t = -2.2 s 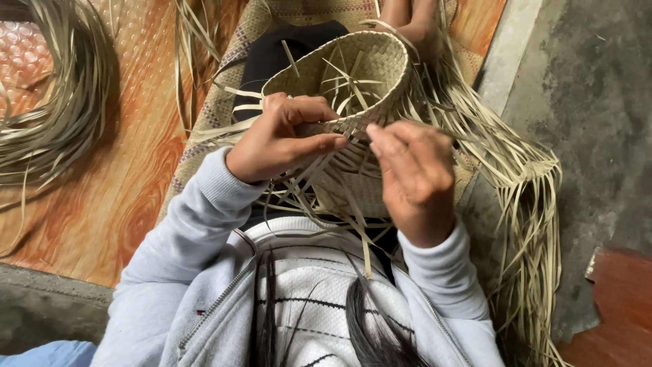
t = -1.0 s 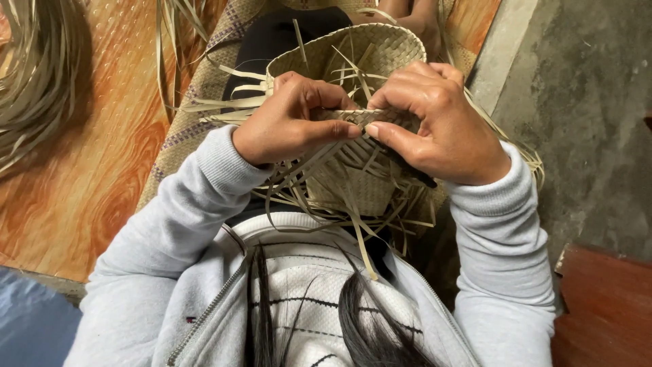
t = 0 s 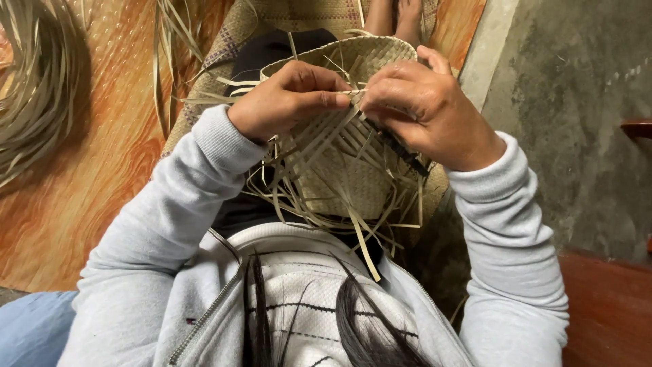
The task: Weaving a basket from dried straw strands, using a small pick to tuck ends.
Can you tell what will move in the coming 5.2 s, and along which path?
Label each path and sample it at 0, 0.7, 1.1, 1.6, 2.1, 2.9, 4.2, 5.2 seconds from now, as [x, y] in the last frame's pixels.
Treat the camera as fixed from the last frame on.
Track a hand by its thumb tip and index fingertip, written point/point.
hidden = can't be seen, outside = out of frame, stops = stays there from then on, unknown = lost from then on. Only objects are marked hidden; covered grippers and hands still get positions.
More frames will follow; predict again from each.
woven straw basket: [344, 126] [341, 124] [340, 124] [337, 122] [354, 126] [346, 143] [350, 139] [350, 134]
small black-handled metal pick: [403, 154] [403, 154] [403, 154] [403, 154] [403, 154] [382, 182] hidden hidden
left hand: [342, 103]/[353, 108] [346, 105]/[358, 108] [347, 105]/[355, 112] [347, 110]/[350, 120] [342, 114]/[349, 78] [297, 111]/[286, 84] [336, 175]/[331, 171] [334, 173]/[325, 161]
right hand: [372, 119]/[366, 112] [375, 113]/[373, 96] [369, 113]/[369, 99] [369, 113]/[369, 104] [379, 121]/[378, 109] [358, 178]/[369, 173] [355, 180]/[362, 160] [345, 172]/[351, 151]

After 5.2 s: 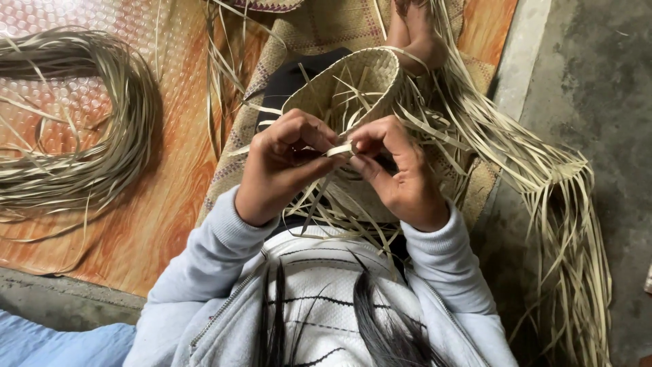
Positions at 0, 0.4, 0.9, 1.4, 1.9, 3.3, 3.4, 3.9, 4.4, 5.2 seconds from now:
woven straw basket: [348, 124] [350, 123] [348, 125] [349, 126] [360, 135] [367, 129] [368, 128] [362, 130] [351, 134] [346, 149]
left hand: [338, 162]/[326, 151] [342, 161]/[334, 153] [314, 140]/[320, 137] [322, 161]/[320, 126] [369, 141]/[366, 149] [378, 139]/[382, 142] [370, 128]/[373, 131] [377, 153]/[382, 142] [374, 142]/[371, 143] [369, 138]/[375, 130]
right hand: [351, 161]/[352, 141] [341, 147]/[347, 144] [345, 147]/[351, 150] [345, 147]/[345, 147] [373, 152]/[380, 133] [405, 121]/[409, 137] [441, 125]/[440, 135] [392, 166]/[416, 110] [387, 150]/[389, 146] [468, 71]/[448, 83]

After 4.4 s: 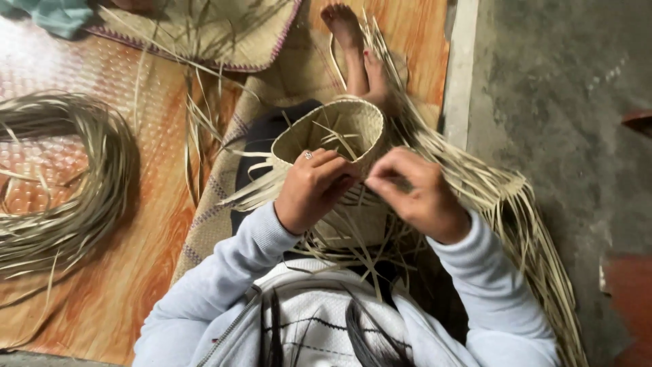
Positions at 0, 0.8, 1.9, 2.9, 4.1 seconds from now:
woven straw basket: [338, 171] [335, 185] [296, 200] [326, 162] [340, 171]
small black-handled metal pick: hidden [374, 191] hidden [351, 185] [358, 201]
left hand: [358, 177]/[356, 177] [354, 173]/[358, 167] [290, 186]/[298, 171] [295, 171]/[286, 162] [315, 194]/[307, 194]
right hand: [370, 182]/[371, 179] [428, 115]/[414, 125] [305, 201]/[305, 194] [342, 184]/[348, 177] [354, 198]/[352, 194]

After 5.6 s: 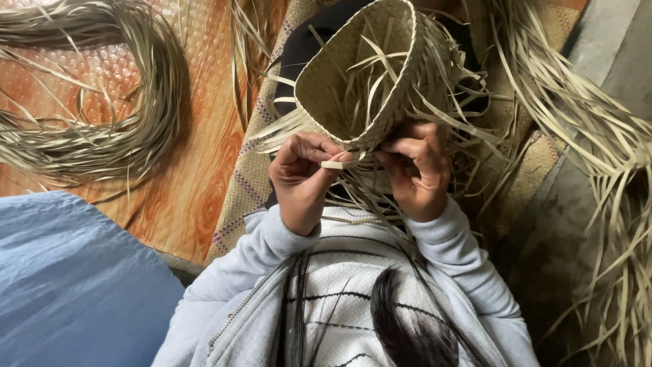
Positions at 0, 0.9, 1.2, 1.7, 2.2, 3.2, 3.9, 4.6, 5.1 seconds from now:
woven straw basket: [372, 102] [372, 110] [371, 110] [374, 111] [375, 109] [376, 112] [377, 112] [362, 129] [366, 127]
small black-handled metal pick: [392, 155] [399, 161] [398, 161] [397, 159] hidden hidden hidden [483, 173] [464, 175]
left hand: [351, 156]/[329, 163] [351, 162]/[328, 163] [352, 164]/[326, 163] [365, 161]/[343, 162] [365, 158]/[355, 148] [370, 147]/[355, 138] [361, 134]/[347, 135] [349, 152]/[346, 141] [335, 125]/[332, 125]
right hand: [377, 150]/[380, 148] [379, 156]/[383, 156] [380, 156]/[383, 156] [384, 155]/[386, 155] [397, 151]/[393, 153] [405, 150]/[384, 149] [433, 152]/[414, 146] [457, 159]/[462, 165] [444, 162]/[440, 162]

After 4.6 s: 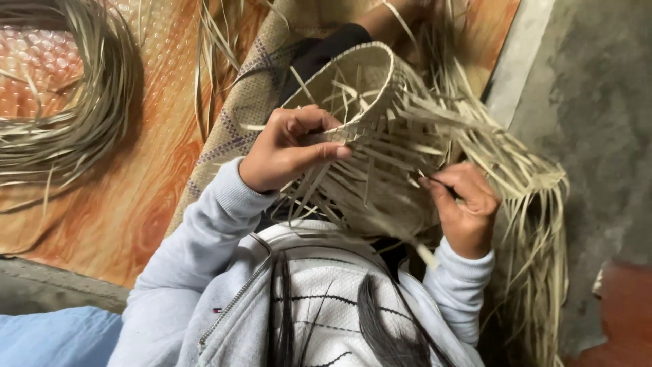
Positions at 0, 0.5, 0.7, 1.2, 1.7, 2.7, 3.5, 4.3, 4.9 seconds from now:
woven straw basket: [362, 138] [360, 137] [353, 133] [353, 140] [356, 131] stops
small black-handled metal pick: [444, 188] [434, 186] [471, 184] [388, 156] [386, 154] [402, 163] [400, 147] [388, 143] [387, 143]
left hand: [348, 156]/[344, 147] [333, 133]/[328, 132] [321, 124]/[314, 125] [345, 153]/[337, 136] [343, 140]/[336, 137] [340, 143]/[335, 144] [324, 115]/[333, 127] [322, 119]/[323, 119] [319, 119]/[324, 118]
right hand: [425, 175]/[428, 181] [420, 175]/[415, 175] [491, 181]/[472, 181] [355, 146]/[368, 152] [359, 143]/[364, 158] [371, 150]/[377, 162] [367, 136]/[375, 150] [361, 134]/[367, 145] [363, 137]/[365, 145]

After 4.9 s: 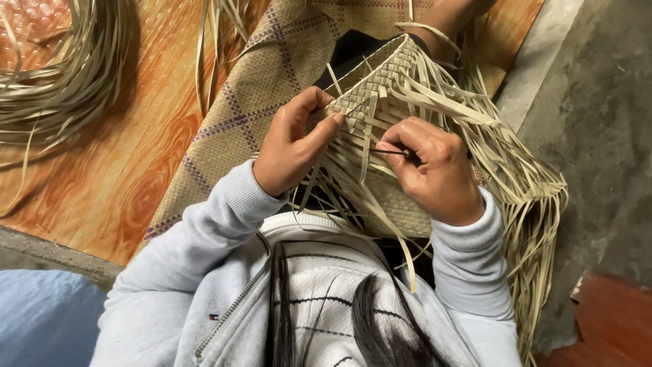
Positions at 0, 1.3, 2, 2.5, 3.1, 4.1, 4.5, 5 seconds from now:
woven straw basket: [379, 133] [401, 142] [395, 138] [398, 137] [398, 139] [391, 142] stops
small black-handled metal pick: [405, 154] [401, 126] [406, 130] [405, 129] [412, 133] [418, 126] [429, 126] [452, 130]
left hand: [340, 118]/[342, 117] [358, 148]/[353, 139] [346, 127]/[350, 129] [357, 128]/[354, 124] [345, 131]/[345, 123] [338, 126]/[335, 122] [343, 126]/[344, 122] [353, 127]/[351, 126]
right hand: [381, 144]/[383, 152] [397, 134]/[376, 119] [397, 133]/[408, 141] [398, 130]/[407, 136] [392, 132]/[409, 139] [411, 128]/[410, 131] [415, 134]/[414, 131] [438, 136]/[433, 132]

